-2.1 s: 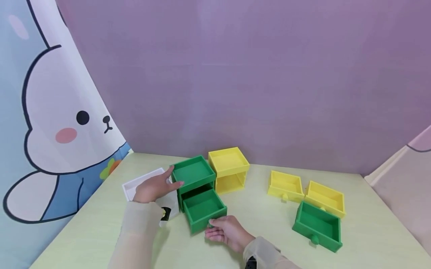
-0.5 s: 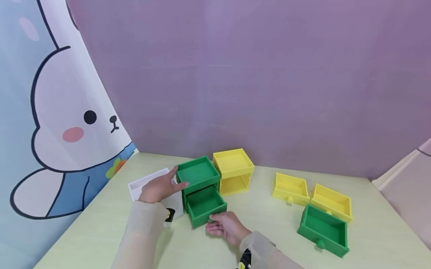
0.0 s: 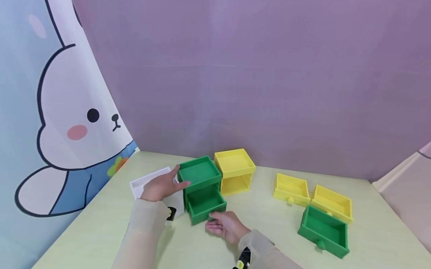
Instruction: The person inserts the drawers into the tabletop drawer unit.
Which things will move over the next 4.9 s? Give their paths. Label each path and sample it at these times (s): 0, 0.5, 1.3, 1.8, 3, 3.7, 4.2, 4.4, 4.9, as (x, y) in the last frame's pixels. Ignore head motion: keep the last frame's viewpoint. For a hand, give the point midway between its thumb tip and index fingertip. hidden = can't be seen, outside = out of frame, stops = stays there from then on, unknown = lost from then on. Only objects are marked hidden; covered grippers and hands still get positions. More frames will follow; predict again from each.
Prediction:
right hand: (207, 219) (209, 216) (208, 212) (207, 209) (204, 204) (207, 205) (231, 213) (240, 218) (269, 230)

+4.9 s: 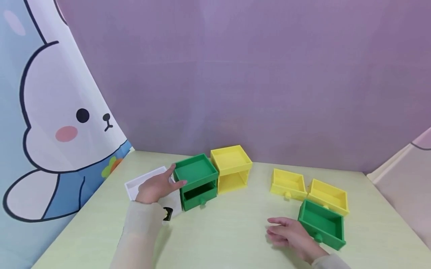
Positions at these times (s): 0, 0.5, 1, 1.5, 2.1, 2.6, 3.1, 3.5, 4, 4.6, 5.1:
green plastic drawer: (322, 223) (322, 223) (320, 222) (320, 220) (318, 221) (312, 223) (299, 219) (284, 213) (264, 209) (241, 208) (222, 204)
right hand: (267, 226) (302, 238) (316, 242) (314, 244) (315, 241) (315, 237) (304, 235) (292, 231) (273, 226) (250, 222) (232, 217)

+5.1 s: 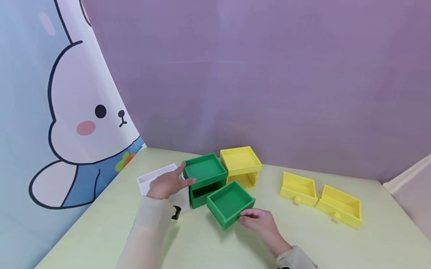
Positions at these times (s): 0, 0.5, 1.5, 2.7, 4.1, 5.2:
green plastic drawer: (230, 204) (220, 199) (215, 202) (214, 200) (213, 196) (211, 194)
right hand: (239, 218) (226, 214) (220, 218) (217, 215) (214, 207) (212, 202)

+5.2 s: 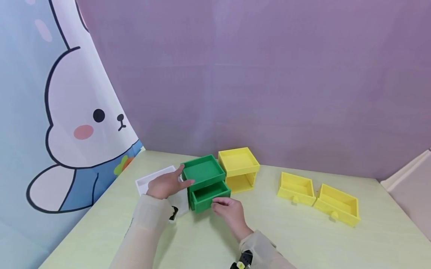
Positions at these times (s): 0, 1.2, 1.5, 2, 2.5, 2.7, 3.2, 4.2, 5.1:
green plastic drawer: (210, 196) (209, 193) (209, 192) (208, 190) (208, 189) (207, 189) stops
left hand: (186, 176) (186, 175) (186, 175) (187, 175) (187, 174) (187, 174) (187, 174) (217, 163) (221, 158)
right hand: (211, 203) (207, 200) (207, 199) (206, 197) (205, 194) (204, 193) (204, 192) (289, 204) (294, 197)

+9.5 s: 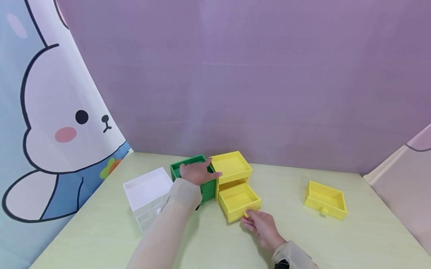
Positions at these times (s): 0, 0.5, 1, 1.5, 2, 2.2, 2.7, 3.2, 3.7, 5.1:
yellow plastic drawer: (239, 201) (238, 200) (238, 199) (238, 197) (237, 197) (236, 196) (236, 195) (235, 193) (234, 191) (233, 189)
right hand: (243, 214) (241, 212) (242, 211) (240, 210) (242, 211) (241, 210) (240, 206) (237, 204) (235, 200) (235, 196)

